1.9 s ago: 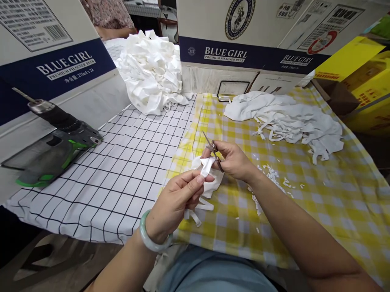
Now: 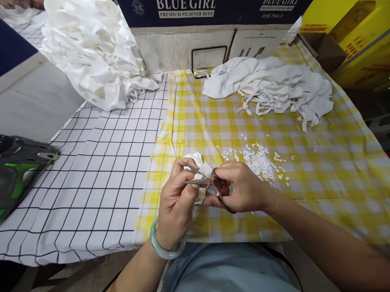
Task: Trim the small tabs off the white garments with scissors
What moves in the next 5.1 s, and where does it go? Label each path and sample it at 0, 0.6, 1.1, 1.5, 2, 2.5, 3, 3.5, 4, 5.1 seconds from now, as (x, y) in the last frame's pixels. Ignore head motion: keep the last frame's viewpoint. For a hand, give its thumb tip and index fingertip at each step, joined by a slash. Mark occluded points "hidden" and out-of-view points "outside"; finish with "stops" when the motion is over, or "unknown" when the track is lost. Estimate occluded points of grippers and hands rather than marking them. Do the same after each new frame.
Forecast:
metal scissors: (211, 182) (248, 185) (274, 168) (231, 117) (251, 124) (303, 163) (194, 141) (316, 191) hidden (247, 188)
white strapped garment: (197, 174) (198, 173) (188, 178) (208, 125) hidden hidden hidden hidden hidden hidden
left hand: (196, 178)/(204, 194) (234, 179)/(240, 194) (185, 184)/(177, 178) (204, 126)/(214, 116) (247, 130)/(250, 129) (275, 165)/(274, 175) (198, 139)/(196, 147) (283, 195)/(284, 190) (112, 68)/(104, 63) (138, 140)/(143, 138)
right hand: (205, 200)/(223, 193) (231, 199)/(253, 200) (241, 179)/(245, 168) (217, 126)/(221, 119) (239, 147)/(231, 140) (249, 197)/(280, 173) (216, 217)/(209, 187) (322, 138)/(326, 121) (105, 59)/(95, 44) (178, 144)/(172, 135)

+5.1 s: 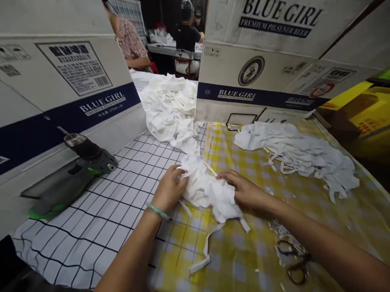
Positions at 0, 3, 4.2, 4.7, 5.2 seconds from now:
metal scissors: (292, 255) hidden outside (289, 239) (277, 220)
white strapped garment: (218, 197) hidden hidden (243, 230) (240, 224)
small bunch of white garments: (196, 178) (184, 222) stops
right hand: (221, 188)/(215, 178) (296, 257)/(290, 256) outside (297, 246)/(299, 246) (278, 231)/(276, 224)

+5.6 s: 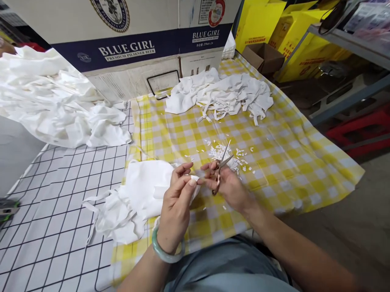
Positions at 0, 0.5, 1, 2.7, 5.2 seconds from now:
metal scissors: (219, 166) (216, 177) (219, 184) hidden hidden
white strapped garment: (149, 187) (152, 184) (160, 180) (162, 183) (104, 123)
left hand: (194, 179)/(204, 183) (197, 172)/(205, 182) (204, 174)/(209, 190) (222, 189)/(231, 192) (149, 200)/(151, 182)
right hand: (202, 181)/(212, 171) (205, 195)/(214, 183) (211, 201)/(227, 194) unknown

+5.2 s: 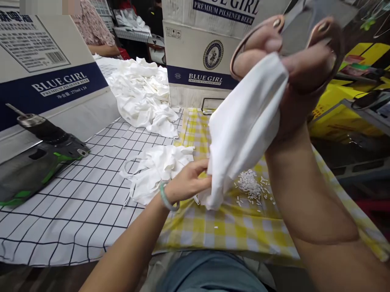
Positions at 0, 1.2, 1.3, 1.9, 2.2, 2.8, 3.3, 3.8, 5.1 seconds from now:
metal scissors: (292, 28) (205, 185) (197, 181) (213, 163) (213, 161) (228, 158) (229, 160) (214, 193) (244, 203)
white strapped garment: (244, 126) (182, 191) (179, 193) (206, 198) (210, 197) (205, 190) (209, 185) (205, 184) (216, 186)
left hand: (219, 177)/(220, 168) (163, 183)/(165, 187) (159, 180)/(160, 186) (190, 189)/(193, 193) (198, 190)/(200, 198) (184, 174)/(185, 168) (218, 216)/(218, 216) (207, 190)/(209, 200) (237, 188)/(242, 198)
right hand: (365, 47)/(241, 77) (192, 193)/(202, 179) (186, 191)/(196, 181) (203, 182)/(207, 177) (203, 178)/(204, 177) (214, 170)/(219, 166) (215, 170)/(219, 167) (211, 198)/(213, 190) (237, 214)/(249, 214)

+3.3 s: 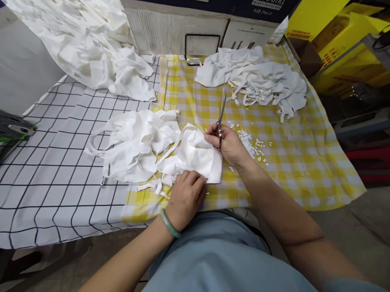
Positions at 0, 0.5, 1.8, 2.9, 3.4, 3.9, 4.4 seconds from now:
metal scissors: (219, 123) (202, 163) (236, 170) (239, 170) (255, 175) (194, 168) (244, 75)
white strapped garment: (195, 156) (189, 157) (175, 169) (179, 168) (183, 168) (190, 181) (230, 67)
left hand: (207, 185)/(208, 185) (190, 163)/(195, 173) (228, 156)/(234, 166) (237, 157)/(241, 167) (244, 162)/(245, 174) (186, 177)/(194, 158) (248, 94)/(247, 72)
right hand: (202, 137)/(208, 133) (199, 169)/(201, 161) (228, 182)/(241, 181) (230, 180)/(243, 184) (244, 182)/(252, 191) (195, 175)/(188, 153) (238, 96)/(236, 96)

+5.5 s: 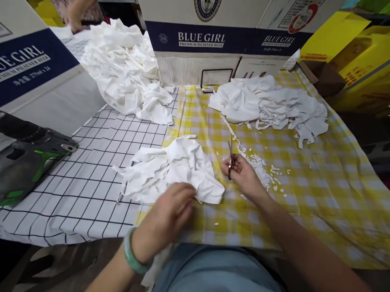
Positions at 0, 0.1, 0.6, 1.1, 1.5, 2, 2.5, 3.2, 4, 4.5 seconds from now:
metal scissors: (231, 159) (230, 163) (224, 172) (214, 168) (230, 175) (242, 196) (242, 197) (253, 199) (250, 190) (214, 167)
white strapped garment: (194, 169) (194, 169) (194, 169) (192, 164) (200, 154) (207, 166) (208, 165) (213, 169) (209, 180) (207, 189)
left hand: (190, 200)/(199, 194) (174, 187)/(181, 184) (158, 177)/(160, 175) (188, 184)/(188, 191) (220, 181)/(229, 189) (232, 188)/(237, 201) (233, 189)/(237, 202) (250, 190)/(255, 203) (192, 167)/(196, 163) (202, 175)/(206, 182)
right hand: (219, 166)/(227, 163) (218, 172)/(227, 168) (209, 181)/(220, 173) (196, 174)/(207, 170) (209, 192)/(215, 181) (233, 214)/(251, 207) (233, 212)/(255, 211) (247, 209)/(266, 216) (232, 197)/(242, 189) (195, 179)/(205, 173)

